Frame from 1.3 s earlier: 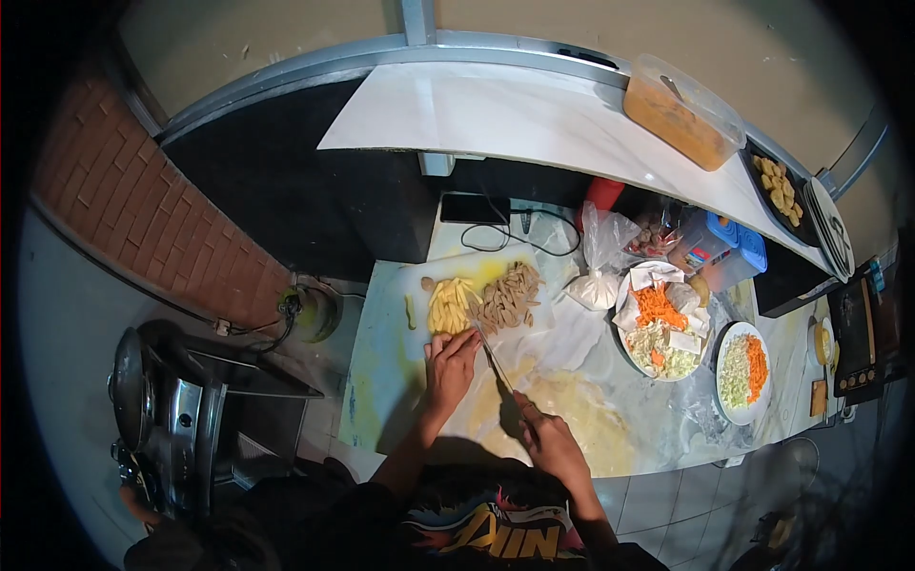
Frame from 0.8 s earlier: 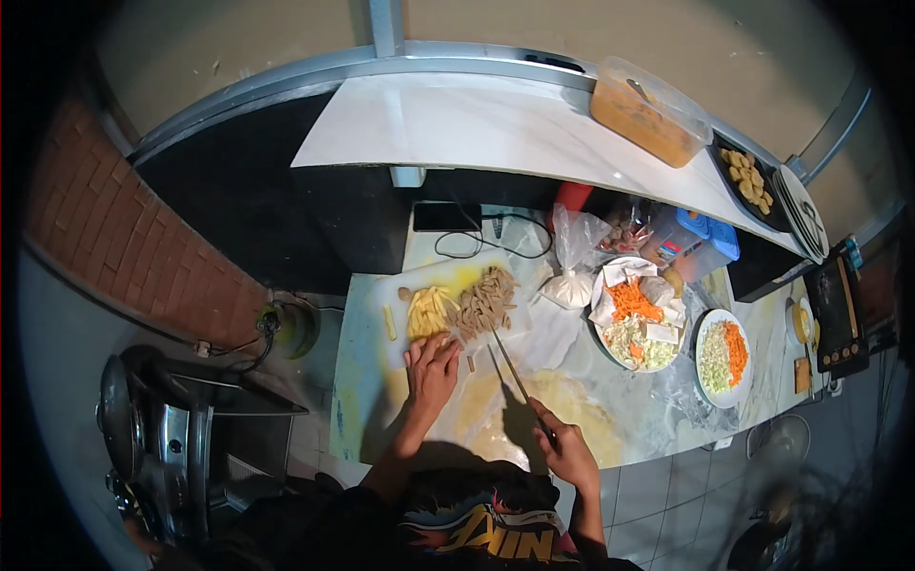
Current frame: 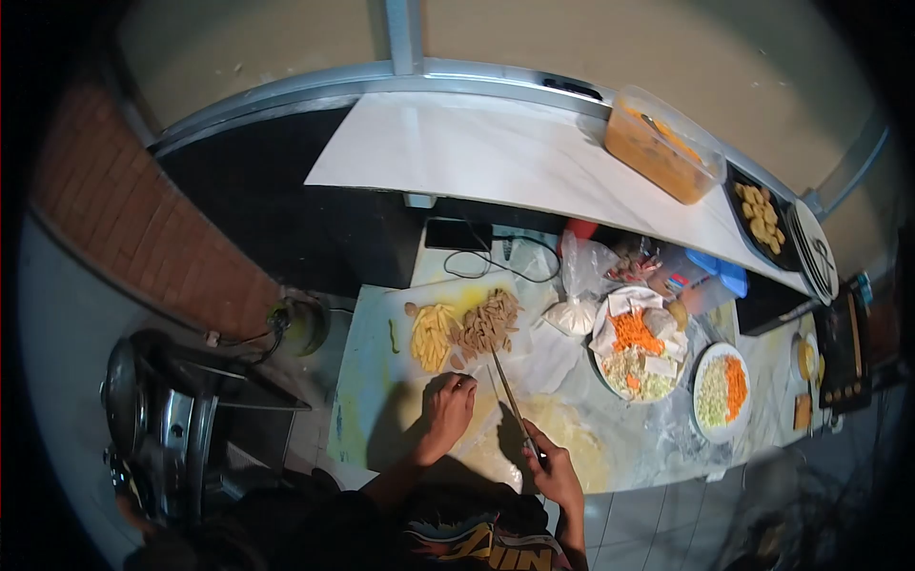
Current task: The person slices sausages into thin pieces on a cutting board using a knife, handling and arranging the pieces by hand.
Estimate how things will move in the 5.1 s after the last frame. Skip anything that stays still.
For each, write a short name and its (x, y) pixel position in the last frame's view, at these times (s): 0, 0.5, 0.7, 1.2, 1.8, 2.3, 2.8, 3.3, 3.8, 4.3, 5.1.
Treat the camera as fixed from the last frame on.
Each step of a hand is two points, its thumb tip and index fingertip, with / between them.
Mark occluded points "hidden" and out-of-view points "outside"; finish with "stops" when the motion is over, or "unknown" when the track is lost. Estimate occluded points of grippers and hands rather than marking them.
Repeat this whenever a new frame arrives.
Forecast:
long kitchen knife: (515, 408) (537, 394) (536, 400) (501, 419) (532, 404) (534, 400) (508, 402) (490, 413) stops
thin brown sausage slice: (462, 383) (470, 337) hidden hidden hidden hidden hidden hidden hidden hidden hidden
thin brown sausage slice: hidden hidden hidden (470, 371) (470, 371) (467, 330) hidden hidden hidden hidden hidden
left hand: (475, 391)/(473, 381) (468, 345)/(464, 337) (463, 343)/(456, 336) (462, 376)/(459, 362) (478, 384)/(481, 379) (463, 340)/(463, 329) (455, 370)/(452, 357) stops
right hand: (527, 457)/(527, 423) (552, 441)/(551, 412) (545, 447)/(546, 418) (520, 469)/(518, 454) (542, 455)/(541, 437) (540, 453)/(542, 439) (518, 452)/(515, 433) (511, 463)/(508, 451) (513, 444)/(513, 460) (517, 441)/(521, 460) (513, 449)/(515, 458)

